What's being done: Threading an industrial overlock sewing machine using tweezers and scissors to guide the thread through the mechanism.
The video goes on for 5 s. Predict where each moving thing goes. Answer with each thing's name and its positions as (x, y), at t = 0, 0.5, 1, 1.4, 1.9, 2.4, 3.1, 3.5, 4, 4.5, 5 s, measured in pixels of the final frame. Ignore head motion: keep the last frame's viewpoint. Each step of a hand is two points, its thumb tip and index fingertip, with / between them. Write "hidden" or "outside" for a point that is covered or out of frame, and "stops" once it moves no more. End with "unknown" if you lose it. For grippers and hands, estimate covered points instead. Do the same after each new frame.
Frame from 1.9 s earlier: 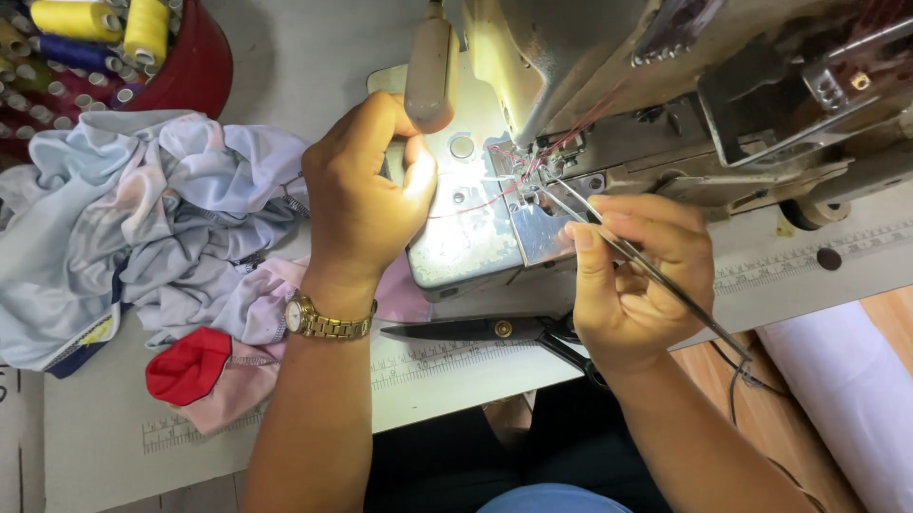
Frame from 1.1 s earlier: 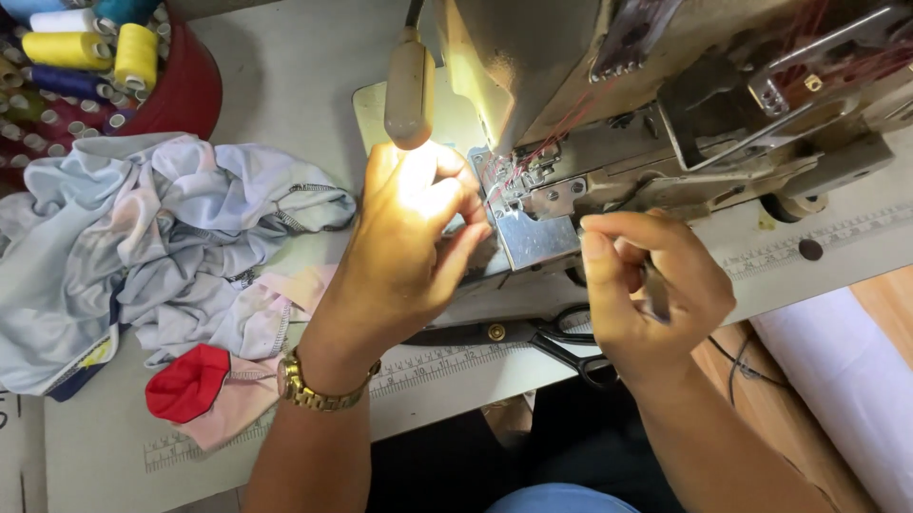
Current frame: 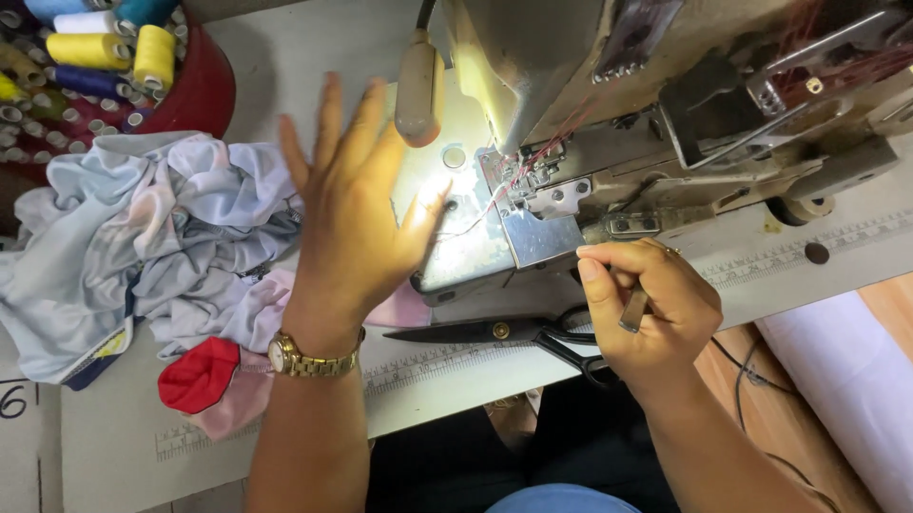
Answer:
long metal tweezers: (636, 304) (649, 305) (630, 282) (633, 271) (624, 267) (659, 289) (565, 261) (549, 240) (562, 256) (530, 333) (576, 411)
red thread strand: hidden hidden hidden hidden hidden hidden (518, 193) (517, 184) (517, 186) (514, 203) (537, 266)
left hand: (444, 197)/(429, 132) (458, 192)/(423, 147) (471, 230)/(473, 238) (495, 206)/(473, 209) (423, 234)/(415, 246) (504, 191)/(491, 199) (493, 253)/(487, 258) (492, 242)/(481, 257) (472, 245)/(459, 259) (424, 218)/(414, 229) (357, 179)/(359, 187)
right hand: (589, 255)/(585, 256) (602, 256)/(597, 255) (585, 229)/(588, 228) (591, 224)/(593, 227) (581, 221)/(586, 218) (612, 242)/(620, 238) (554, 189)/(544, 200) (533, 187)/(527, 177) (542, 190)/(535, 189) (504, 273)/(498, 255) (541, 342)/(523, 334)

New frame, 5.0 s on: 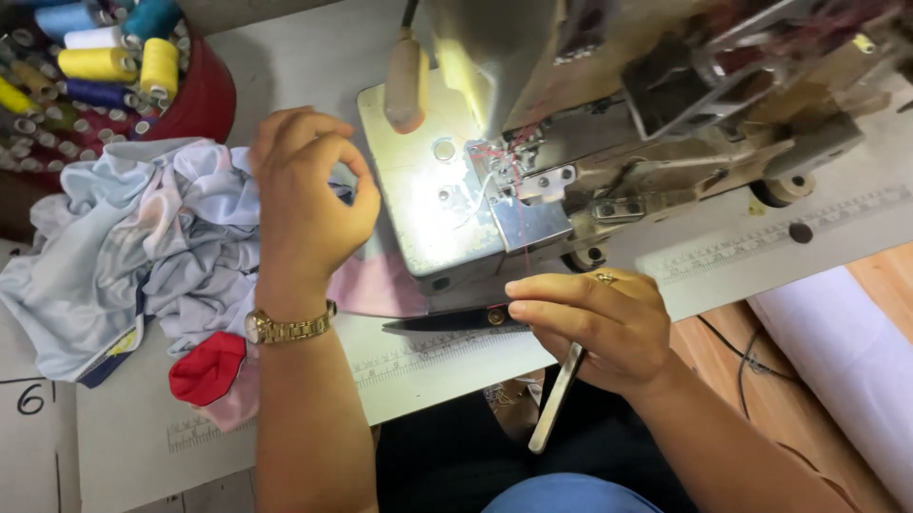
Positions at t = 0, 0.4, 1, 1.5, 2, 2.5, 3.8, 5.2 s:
long metal tweezers: (565, 379) (647, 369) (761, 297) (707, 303) (681, 312) (680, 308) (709, 291) (598, 245)
red thread strand: (525, 245) (542, 218) (523, 222) (524, 231) (546, 228) (546, 229) (544, 218) (512, 164)
left hand: (354, 173)/(356, 180) (543, 282)/(553, 276) (497, 273)/(502, 271) (494, 300)/(503, 285) (534, 301)/(539, 286) (536, 295)/(541, 277) (454, 279)/(466, 263) (456, 219)/(454, 181)
right hand: (531, 317)/(514, 310) (580, 313)/(569, 312) (718, 239)/(639, 252) (632, 310)/(663, 279) (604, 322)/(647, 296) (605, 312)/(649, 295) (609, 282)/(662, 272) (547, 198)/(568, 219)

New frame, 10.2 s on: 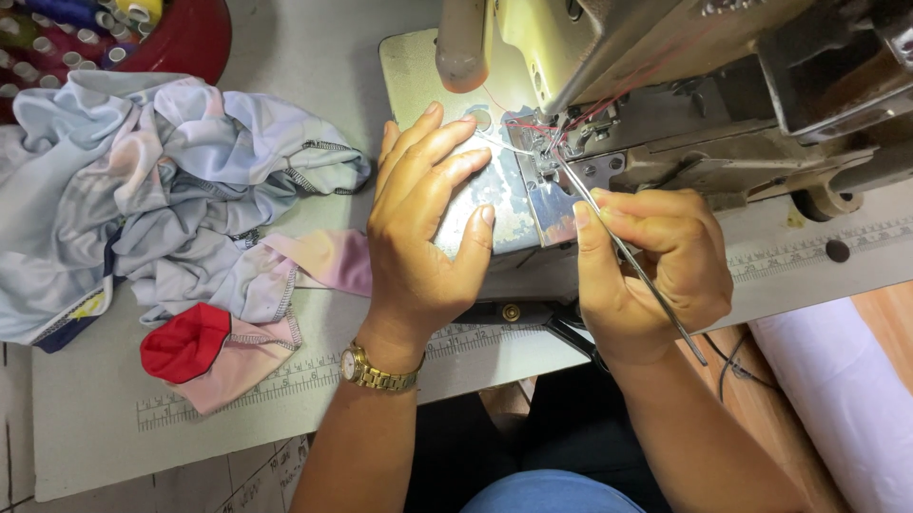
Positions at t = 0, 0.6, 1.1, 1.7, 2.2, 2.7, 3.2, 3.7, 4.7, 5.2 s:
long metal tweezers: (632, 262) (635, 258) (635, 258) (633, 256) (633, 254) (641, 251) (655, 255) (647, 259) (647, 264) (739, 283)
red thread strand: (553, 150) (553, 148) (551, 146) (556, 138) (560, 138) (555, 132) (536, 125) (470, 115) (523, 106) (523, 106)
left hand: (484, 209)/(489, 162) (481, 208)/(490, 161) (436, 131)/(443, 112) (541, 135)/(552, 127) (557, 126)/(545, 139) (530, 123)/(532, 136) (490, 119)/(494, 120) (401, 108)/(410, 105) (492, 169)/(456, 90) (512, 143)/(504, 152)
right hand: (589, 197)/(613, 230) (590, 194)/(614, 221) (589, 196)/(614, 225) (589, 198)/(615, 224) (590, 197)/(615, 224) (595, 196)/(622, 216) (607, 192)/(632, 219) (601, 201)/(626, 229) (594, 208)/(623, 224) (700, 230)/(665, 231)

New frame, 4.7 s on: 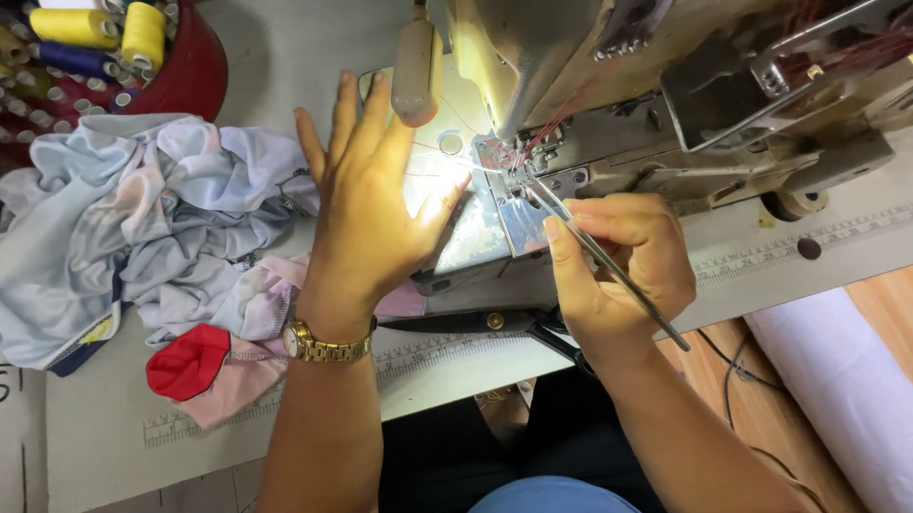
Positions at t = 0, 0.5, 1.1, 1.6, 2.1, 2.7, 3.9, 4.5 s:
long metal tweezers: (608, 264) (685, 276) (634, 301) (663, 312) (751, 323) (720, 312) (690, 319) (678, 335)
red thread strand: hidden hidden (520, 241) (551, 248) (540, 209) (536, 215) (539, 235) (531, 225)
left hand: (466, 183)/(430, 114) (481, 159)/(472, 168) (527, 324)/(531, 315) (545, 197)/(546, 184) (530, 272)/(540, 269) (465, 279)/(482, 263) (533, 286)/(516, 219) (501, 255)/(518, 263)
right hand: (558, 214)/(583, 228) (646, 230)/(620, 232) (549, 288)/(542, 285) (583, 296)/(574, 299) (751, 278)/(652, 299) (650, 305)/(673, 281) (604, 298)/(632, 293) (575, 313)/(617, 300)

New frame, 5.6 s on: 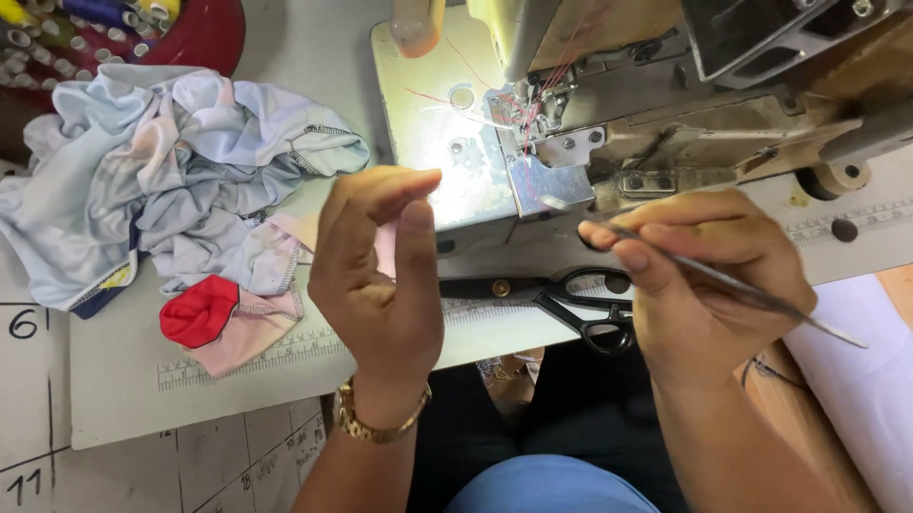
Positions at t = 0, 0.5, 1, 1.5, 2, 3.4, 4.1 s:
long metal tweezers: (705, 271) (689, 235) (639, 215) (631, 216) (626, 219) stops
red thread strand: (535, 182) (557, 141) (534, 124) stops
left hand: (412, 202)/(434, 186) (473, 159)/(488, 110) (484, 174)/(456, 82) (483, 174)/(456, 86) stops
right hand: (618, 242)/(650, 239) (633, 184)/(665, 198) (585, 158)/(600, 179) (574, 155)/(590, 181) stops

